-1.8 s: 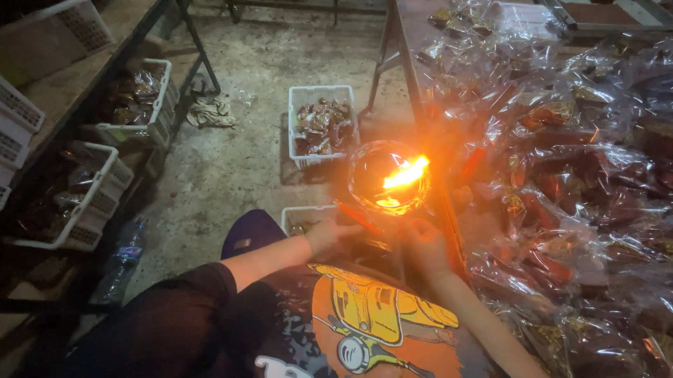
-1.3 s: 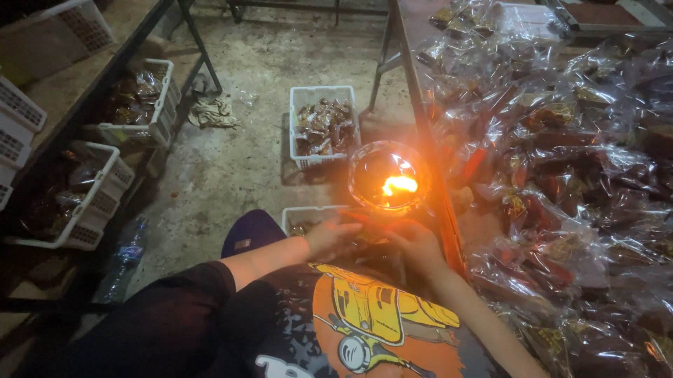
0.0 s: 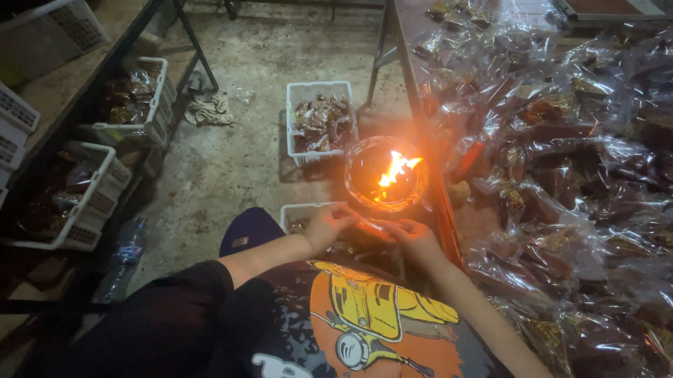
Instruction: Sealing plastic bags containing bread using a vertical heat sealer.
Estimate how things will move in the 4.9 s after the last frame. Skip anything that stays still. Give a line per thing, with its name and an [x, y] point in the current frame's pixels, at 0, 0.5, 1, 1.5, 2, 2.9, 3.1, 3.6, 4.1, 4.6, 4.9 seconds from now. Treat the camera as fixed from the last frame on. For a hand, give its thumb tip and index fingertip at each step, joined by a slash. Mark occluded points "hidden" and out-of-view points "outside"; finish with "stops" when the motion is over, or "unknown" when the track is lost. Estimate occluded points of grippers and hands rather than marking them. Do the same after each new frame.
clear plastic bag of bread: [370, 232] [388, 228] [386, 238] [376, 246] hidden hidden hidden hidden hidden hidden hidden
small wrapped brown bread piece: hidden hidden hidden hidden hidden [475, 191] [496, 172] [510, 122] [481, 76] [441, 68] [444, 87]
left hand: [361, 218]/[358, 214] [381, 216]/[374, 214] [403, 232]/[394, 235] [379, 239]/[373, 226] [317, 219]/[308, 208] [274, 239]/[250, 218] stops
right hand: [374, 222]/[380, 232] [414, 204]/[414, 203] [383, 222]/[378, 221] [379, 229]/[380, 243] [381, 229]/[383, 231] [450, 201]/[478, 194] [481, 175]/[500, 169] [501, 125]/[509, 117] [483, 72]/[477, 77] [438, 70]/[459, 73] [438, 115]/[439, 114]

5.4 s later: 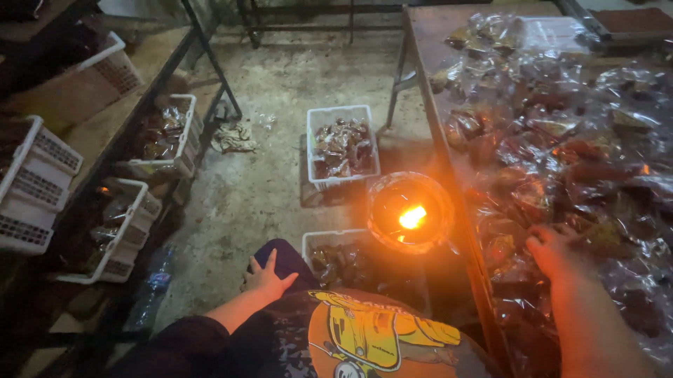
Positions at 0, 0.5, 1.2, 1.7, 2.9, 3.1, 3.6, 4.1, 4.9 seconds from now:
clear plastic bag of bread: hidden [585, 236] [401, 283] [397, 273] [392, 269] [393, 272] [389, 282] [393, 279] [426, 273]
left hand: [296, 272]/[272, 249] [296, 270]/[270, 250] [412, 294]/[412, 254] [380, 268]/[373, 248] [378, 255]/[375, 249] [385, 259]/[382, 254] [387, 262]/[383, 265] [383, 260]/[376, 263] [403, 280]/[399, 286]
right hand: [532, 237]/[531, 228] [588, 235]/[596, 249] [383, 282]/[389, 275] [401, 265]/[408, 253] [384, 274]/[391, 259] [383, 266]/[392, 254] [404, 255]/[416, 244] [394, 270]/[396, 259] [450, 246]/[447, 250]

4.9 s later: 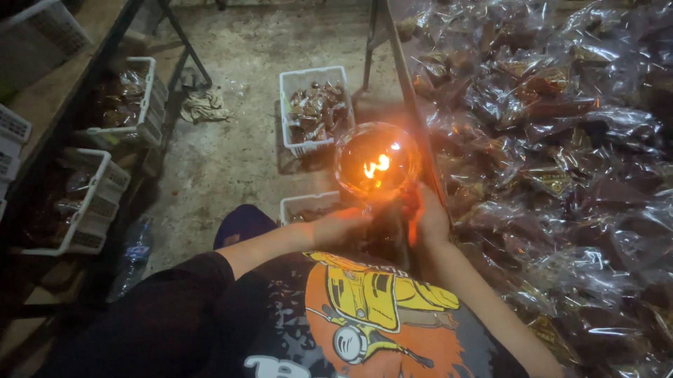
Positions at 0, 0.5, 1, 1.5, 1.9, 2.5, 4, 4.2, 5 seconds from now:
clear plastic bag of bread: [389, 215] [379, 220] [363, 228] hidden hidden hidden hidden hidden hidden
clear plastic bag of bread: hidden hidden hidden [485, 175] [491, 176] [367, 219] [361, 212] [343, 211] [345, 210]
left hand: [368, 225]/[366, 232] [373, 201]/[370, 218] [358, 217]/[358, 208] [349, 217]/[347, 214] [344, 218]/[343, 214] [365, 225]/[356, 197] [342, 207]/[340, 199] [345, 222]/[344, 212] [347, 210]/[338, 211]
right hand: [410, 185]/[407, 190] [376, 192]/[377, 202] [366, 211]/[371, 220] [452, 188]/[459, 187] [480, 187]/[488, 180] [354, 216]/[373, 195] [364, 203]/[371, 196] [342, 221]/[346, 221] [352, 217]/[357, 216]

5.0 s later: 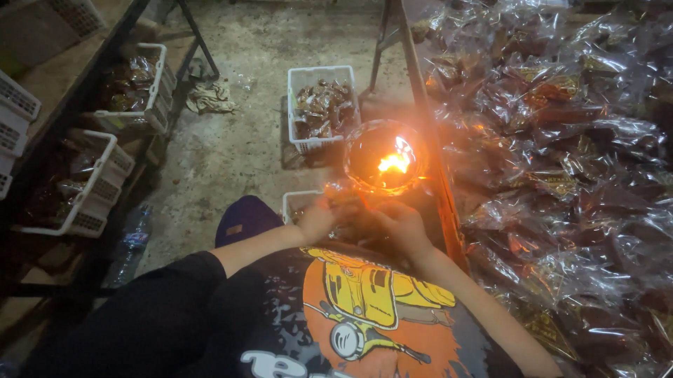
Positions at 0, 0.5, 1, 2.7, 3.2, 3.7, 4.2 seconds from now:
clear plastic bag of bread: [352, 208] [349, 210] [359, 209] [383, 213] [360, 219] hidden hidden
left hand: [355, 208]/[345, 208] [361, 223]/[361, 206] [355, 208]/[350, 196] [355, 198]/[377, 198] [369, 210]/[362, 197] [314, 201]/[300, 187] [277, 230]/[247, 205]
right hand: [361, 214]/[364, 213] [368, 210]/[369, 209] [348, 216]/[350, 213] [399, 194]/[396, 191] [370, 197]/[342, 199] [409, 193]/[417, 186] [422, 187]/[429, 185]

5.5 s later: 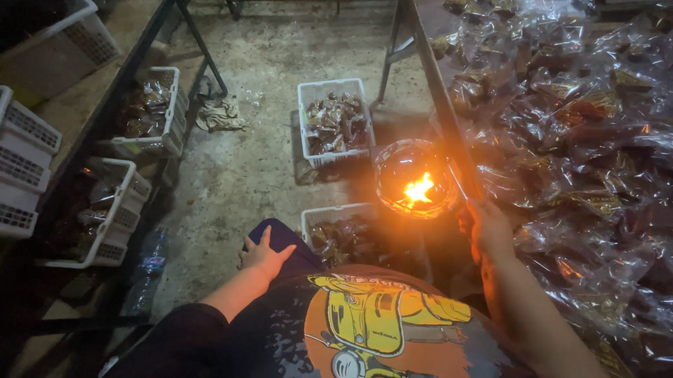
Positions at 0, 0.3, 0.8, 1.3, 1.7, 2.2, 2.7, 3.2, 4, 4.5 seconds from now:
thin wick-adjusting stick: [459, 183] [456, 182] [447, 176] [426, 167] [437, 164] [445, 180] [448, 184] [445, 196] [452, 199] [450, 189]
right hand: [468, 202]/[468, 206] [465, 188]/[474, 190] [436, 155]/[443, 150] [428, 158]/[433, 155] [438, 153]/[442, 155] [451, 188]/[462, 177] [461, 187]/[464, 175] [456, 194]/[454, 188] [472, 206]/[463, 204] [455, 189]/[453, 183]

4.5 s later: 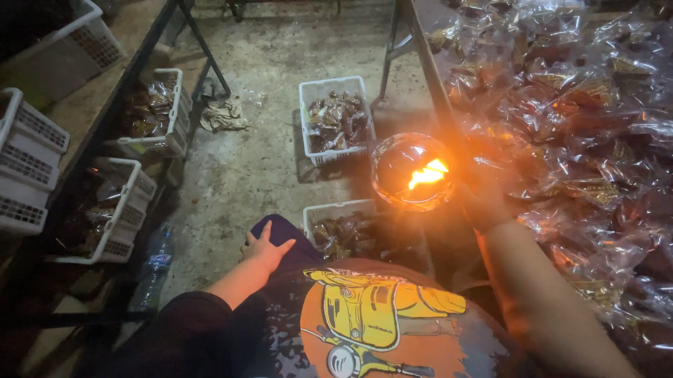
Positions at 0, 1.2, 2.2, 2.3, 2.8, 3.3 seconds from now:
thin wick-adjusting stick: [449, 183] [451, 187] [450, 189] [451, 191] [454, 194] [471, 190]
right hand: [453, 182]/[452, 176] [476, 197]/[467, 191] [474, 198]/[464, 194] [474, 202]/[465, 196] [474, 208]/[465, 201] [483, 198]/[473, 195]

